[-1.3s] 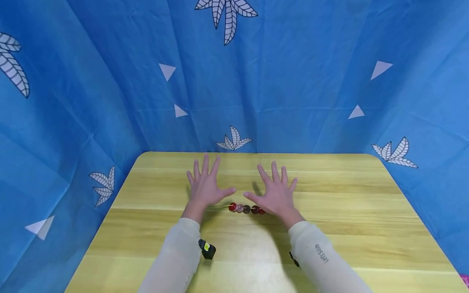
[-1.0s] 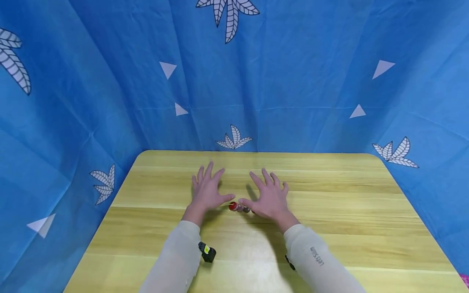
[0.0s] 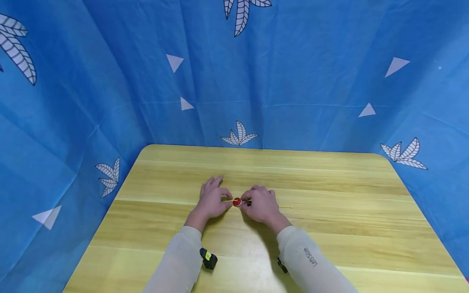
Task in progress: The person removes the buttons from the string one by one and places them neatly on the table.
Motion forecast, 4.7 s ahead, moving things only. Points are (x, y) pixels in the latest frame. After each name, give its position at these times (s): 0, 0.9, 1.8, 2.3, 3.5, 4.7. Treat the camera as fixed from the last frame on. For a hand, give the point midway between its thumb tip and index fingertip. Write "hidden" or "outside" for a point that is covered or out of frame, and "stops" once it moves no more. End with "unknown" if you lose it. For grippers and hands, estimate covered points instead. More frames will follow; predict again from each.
red button: (237, 202) (238, 200) (239, 200) (240, 199) (238, 199) (227, 196)
left hand: (234, 202) (234, 199) (235, 195) (243, 197) (243, 199) (231, 196)

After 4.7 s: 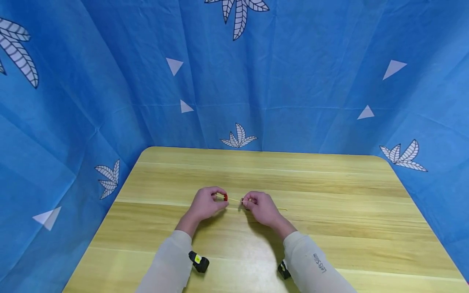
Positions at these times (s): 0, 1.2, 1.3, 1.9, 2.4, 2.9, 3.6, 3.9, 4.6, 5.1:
red button: (226, 198) (218, 197) (216, 197) (212, 199) stops
left hand: (230, 198) (222, 198) (220, 198) (215, 200) (215, 199) (218, 199) (241, 199) (245, 201) (243, 204) (240, 198)

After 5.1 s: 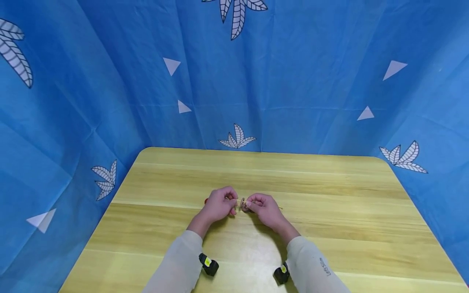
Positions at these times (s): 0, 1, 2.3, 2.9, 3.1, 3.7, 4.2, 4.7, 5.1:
pale pink button: (242, 203) (241, 203) (229, 200) (221, 199) (218, 198) (205, 197) (197, 199) stops
left hand: (238, 200) (245, 204) (232, 201) (225, 200) (222, 200) (209, 198) (201, 200) stops

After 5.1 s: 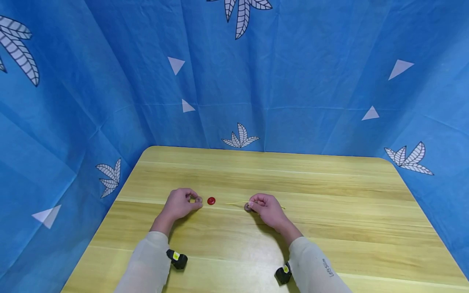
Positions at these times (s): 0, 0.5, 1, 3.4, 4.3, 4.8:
left hand: (203, 201) (203, 201) (203, 199) (247, 200) (241, 196) (241, 196)

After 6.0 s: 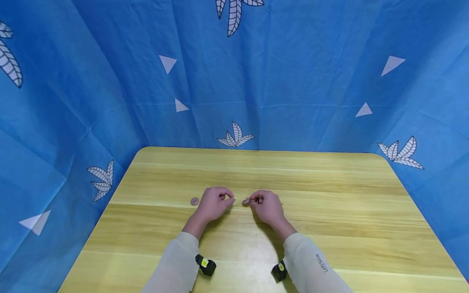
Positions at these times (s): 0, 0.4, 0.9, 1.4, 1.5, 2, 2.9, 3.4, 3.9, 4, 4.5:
left hand: (236, 198) (232, 201) (232, 208) (240, 205) (239, 205) (237, 207) (242, 199) (249, 202) (248, 203) (248, 203) (241, 202)

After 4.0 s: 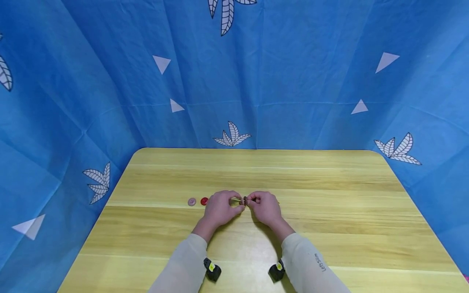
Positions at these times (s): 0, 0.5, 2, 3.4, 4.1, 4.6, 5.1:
brownish pink button: (241, 202) (236, 201) (215, 196) (179, 200) stops
left hand: (245, 203) (239, 201) (217, 197) (182, 200) stops

